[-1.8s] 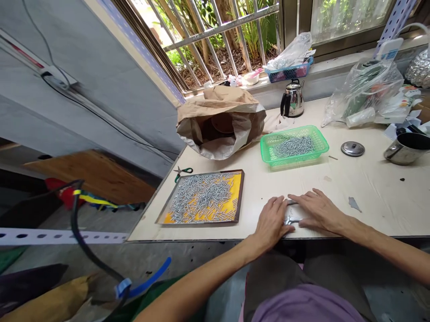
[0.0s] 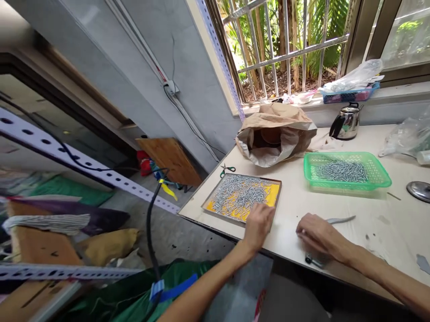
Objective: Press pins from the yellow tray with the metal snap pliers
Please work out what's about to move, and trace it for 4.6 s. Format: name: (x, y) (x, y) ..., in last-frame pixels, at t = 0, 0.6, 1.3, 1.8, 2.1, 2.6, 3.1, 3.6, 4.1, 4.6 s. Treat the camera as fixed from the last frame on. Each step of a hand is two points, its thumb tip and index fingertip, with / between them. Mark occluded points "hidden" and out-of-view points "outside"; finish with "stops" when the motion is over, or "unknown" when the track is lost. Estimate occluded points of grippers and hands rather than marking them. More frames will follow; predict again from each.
metal snap pliers: (321, 240) (321, 240) (324, 246) (322, 247) (322, 247) (321, 248) (321, 248) (337, 244) (325, 232) (316, 240)
small metal pin: hidden hidden (307, 246) (309, 253) (310, 255) (309, 255) (308, 256) hidden hidden hidden
left hand: (275, 214)/(279, 213) (270, 200)/(273, 205) (306, 246)/(306, 246) (310, 255)/(307, 261) (310, 255)/(304, 261) (313, 255)/(305, 260) (309, 251)/(304, 257) (338, 255)/(339, 235) (340, 249)/(344, 240) (367, 287)/(368, 276)
right hand: (304, 226)/(298, 231) (336, 239)/(332, 240) (353, 262)/(347, 272) (355, 261)/(346, 270) (349, 258)/(346, 269) (338, 261)/(331, 223) (342, 257)/(330, 225) (348, 255)/(344, 235) (346, 239)/(343, 226) (323, 227)/(315, 227)

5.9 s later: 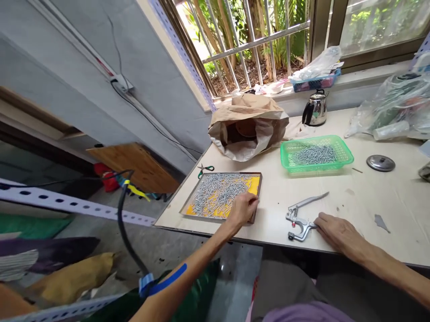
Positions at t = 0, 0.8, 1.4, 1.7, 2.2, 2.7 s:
metal snap pliers: (302, 221) (300, 224) (300, 226) (301, 227) (316, 225) (314, 217)
small metal pin: (258, 199) (291, 233) (290, 236) (289, 237) hidden hidden
left hand: (257, 201)/(260, 205) (295, 234)/(291, 237) (292, 235)/(289, 241) (292, 233)/(288, 240) (317, 237)/(317, 212) (317, 221)/(314, 212)
right hand: (321, 224)/(319, 232) (327, 230)/(320, 238) (318, 232)/(308, 203) (318, 231)/(314, 211) (326, 237)/(318, 214) (324, 219)/(320, 212)

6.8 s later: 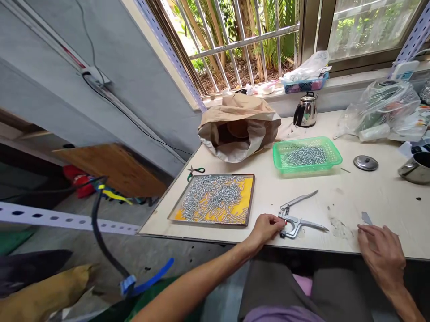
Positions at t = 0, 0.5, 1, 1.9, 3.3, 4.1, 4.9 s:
metal snap pliers: (294, 220) (294, 220) (296, 225) (295, 224) (293, 221) (295, 226) (308, 220)
small metal pin: (284, 224) (286, 232) (286, 235) hidden (285, 231) (286, 237) hidden
left hand: (287, 222)/(285, 227) (290, 230)/(283, 235) (292, 233)/(285, 238) (295, 244)/(297, 245) (288, 230)/(281, 235) (294, 235)/(282, 240) (310, 231)/(310, 210)
right hand: (362, 230)/(357, 228) (361, 230)/(356, 227) (320, 229)/(310, 221) (316, 203)/(306, 203) (308, 195)/(307, 199) (311, 235)/(302, 202) (316, 232)/(310, 211)

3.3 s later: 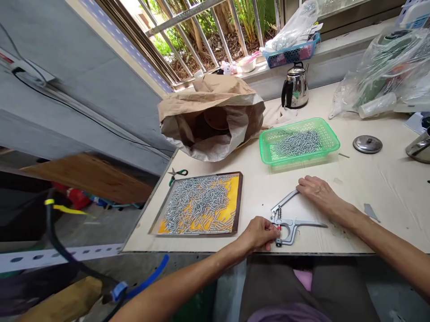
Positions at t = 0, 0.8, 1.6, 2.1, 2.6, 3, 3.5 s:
metal snap pliers: (288, 221) (288, 228) (302, 219) (302, 213) (286, 215) stops
left hand: (281, 233)/(274, 239) (289, 239)/(276, 246) (307, 231)/(306, 207) (305, 223)/(306, 213) (334, 255)/(326, 227) (249, 227)/(254, 227) (236, 186)/(240, 192)
right hand: (302, 189)/(302, 194) (308, 235)/(297, 199) (314, 231)/(306, 208) (314, 222)/(311, 208) (296, 197)/(293, 198) (268, 219)/(267, 227) (290, 167)/(284, 163)

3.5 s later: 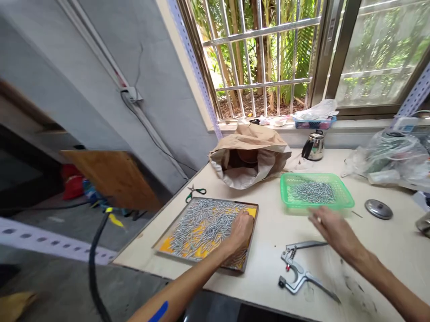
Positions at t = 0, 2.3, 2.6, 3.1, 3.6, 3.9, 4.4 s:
metal snap pliers: (298, 268) (298, 268) (301, 267) (300, 266) (300, 273) (297, 278) (297, 278)
small metal pin: hidden hidden (282, 241) (289, 276) (290, 288) (289, 294) (290, 295)
left hand: (251, 218)/(254, 225) (275, 206)/(279, 209) (282, 238)/(282, 240) (297, 271)/(286, 276) (297, 289)/(285, 293) (295, 294)/(285, 298) (296, 295)/(288, 301)
right hand: (313, 212)/(306, 207) (342, 301)/(326, 283) (325, 277)/(323, 284) (328, 275)/(328, 289) (331, 283)/(327, 291) (317, 290)/(309, 248) (319, 289)/(305, 243)

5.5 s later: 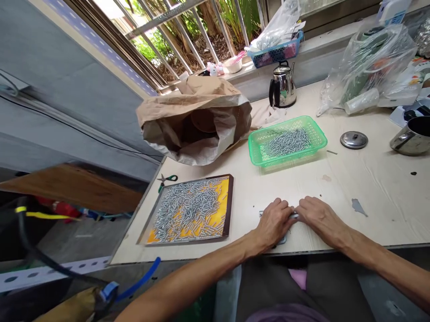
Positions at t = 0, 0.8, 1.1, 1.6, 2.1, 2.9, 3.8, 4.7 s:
metal snap pliers: (289, 218) (280, 217) (277, 217) (278, 216) (277, 218) (276, 217) (278, 222) (278, 224)
small metal pin: hidden hidden hidden hidden hidden (251, 211) (269, 237) (271, 242)
left hand: (298, 218)/(292, 218) (269, 228)/(265, 232) (264, 228)/(265, 230) (252, 163)/(251, 169) (209, 187)/(212, 191) (249, 213)/(251, 216) (272, 233)/(265, 241) (268, 241)/(268, 247)
right hand: (301, 211)/(300, 218) (300, 218)/(294, 223) (297, 215)/(289, 218) (296, 213)/(292, 219) (296, 217)/(290, 216) (296, 217)/(292, 220) (298, 217)/(295, 224) (285, 190)/(285, 193)

